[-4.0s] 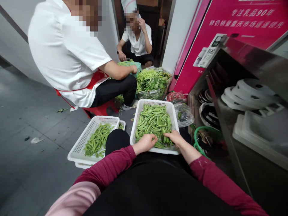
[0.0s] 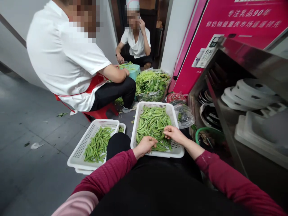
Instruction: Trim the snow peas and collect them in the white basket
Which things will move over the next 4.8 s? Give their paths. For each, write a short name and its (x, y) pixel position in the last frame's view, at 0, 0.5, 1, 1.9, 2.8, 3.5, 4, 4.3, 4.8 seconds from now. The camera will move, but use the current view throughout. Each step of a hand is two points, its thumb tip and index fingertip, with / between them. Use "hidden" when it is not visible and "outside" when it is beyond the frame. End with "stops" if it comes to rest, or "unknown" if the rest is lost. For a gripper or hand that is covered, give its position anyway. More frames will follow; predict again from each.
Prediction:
bunch of green snow peas: (161, 130) (166, 140) (167, 146) hidden hidden (166, 145) (170, 150) (168, 153) (163, 147)
left hand: (156, 141)/(157, 143) (162, 146)/(162, 148) (151, 134)/(154, 134) (154, 141)/(153, 145) (159, 144)/(162, 145) (164, 149)/(163, 152) (152, 137)/(155, 135) (159, 150)/(158, 148) (161, 145)/(159, 149)
right hand: (163, 133)/(163, 134) (165, 134)/(166, 136) (163, 140)/(161, 140) (180, 126)/(177, 125) unknown

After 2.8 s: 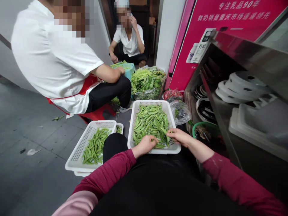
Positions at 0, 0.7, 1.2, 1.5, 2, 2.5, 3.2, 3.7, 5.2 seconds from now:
bunch of green snow peas: hidden (163, 142) (166, 147) (164, 150) (159, 144) (161, 140) (164, 135) (167, 142) (163, 126)
left hand: (156, 142)/(158, 143) (160, 146)/(160, 149) (148, 135)/(152, 133) (156, 148)/(155, 146) (157, 142)/(156, 147) (145, 132)/(143, 139) (160, 141)/(159, 142) (150, 134)/(151, 136) (151, 135)/(149, 143)

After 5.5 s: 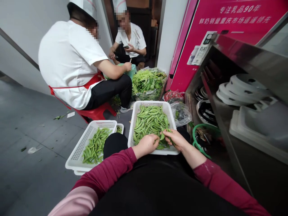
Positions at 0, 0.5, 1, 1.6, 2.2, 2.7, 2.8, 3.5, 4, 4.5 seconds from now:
bunch of green snow peas: (165, 135) (163, 142) (167, 149) (166, 153) (164, 143) (163, 138) (162, 142) (164, 147) (176, 140) (166, 135)
left hand: (157, 140)/(159, 141) (157, 145)/(156, 147) (155, 142)/(157, 139) (159, 153)/(157, 158) (151, 137)/(147, 147) (155, 142)/(155, 144) (157, 143)/(158, 144) (154, 141)/(154, 145) (157, 141)/(161, 138) (159, 137)/(160, 140)
right hand: (162, 131)/(162, 134) (159, 137)/(160, 140) (163, 146)/(161, 149) (161, 156)/(162, 162) (163, 133)/(162, 136) (165, 137)/(161, 137) (166, 140)/(161, 140) (166, 145)/(160, 142) (172, 139)/(168, 136) (161, 139)/(161, 139)

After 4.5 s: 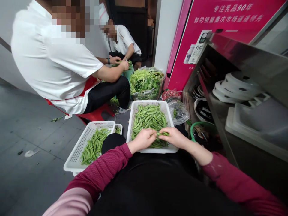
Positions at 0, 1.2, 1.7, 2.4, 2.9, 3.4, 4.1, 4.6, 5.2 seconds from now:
bunch of green snow peas: (164, 134) hidden (168, 138) (173, 134) (165, 141) (168, 128) (166, 132) (167, 137) (171, 132)
left hand: (157, 136)/(158, 139) (151, 137)/(149, 143) (158, 137)/(160, 141) (151, 137)/(153, 138) (156, 142)/(154, 144) (147, 129)/(147, 135) (154, 138)/(155, 140) (157, 137)/(157, 142) (153, 140)/(155, 143)

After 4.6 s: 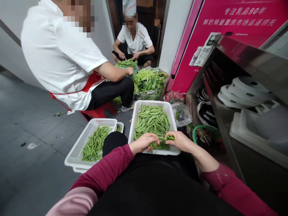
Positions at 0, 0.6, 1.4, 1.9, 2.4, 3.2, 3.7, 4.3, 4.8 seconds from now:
bunch of green snow peas: (169, 139) (174, 134) (169, 142) (167, 131) (167, 135) (168, 143) (175, 144) (162, 140) (166, 135)
left hand: (159, 139)/(159, 143) (154, 141)/(157, 144) (160, 140)/(160, 143) (150, 134)/(149, 138) (152, 136)/(151, 139) (158, 144)/(158, 146) (160, 144)/(159, 142) (151, 129)/(148, 136) (155, 138)/(155, 143)
right hand: (166, 142)/(166, 140) (168, 130)/(169, 131) (163, 144)/(164, 144) (165, 135)/(166, 134) (163, 142)/(163, 140) (162, 141)/(163, 142) (168, 142)/(165, 143) (161, 144)/(159, 142) (160, 138)/(161, 137)

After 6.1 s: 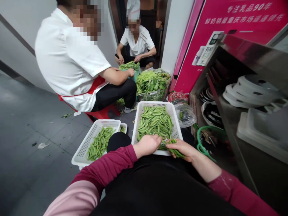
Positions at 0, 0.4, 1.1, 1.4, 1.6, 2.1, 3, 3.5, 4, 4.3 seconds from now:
bunch of green snow peas: (175, 149) (169, 142) (164, 136) (163, 135) (162, 139) (164, 141) (174, 137) (164, 148) (184, 131) hidden
left hand: (160, 145)/(160, 142) (159, 143)/(160, 147) (158, 145)/(155, 151) (159, 134)/(160, 140) (160, 140)/(160, 143) (157, 143)/(158, 145) (160, 139)/(164, 142) (155, 148)/(156, 151) (149, 133)/(149, 137) (150, 132)/(148, 139)
right hand: (165, 145)/(167, 146) (164, 144)/(163, 143) (161, 130)/(161, 129) (163, 134)/(162, 132) (164, 139)/(162, 138) (164, 142)/(160, 137) (169, 132)/(168, 132) (166, 147)/(162, 145) (179, 123)/(178, 125) (164, 140)/(164, 139)

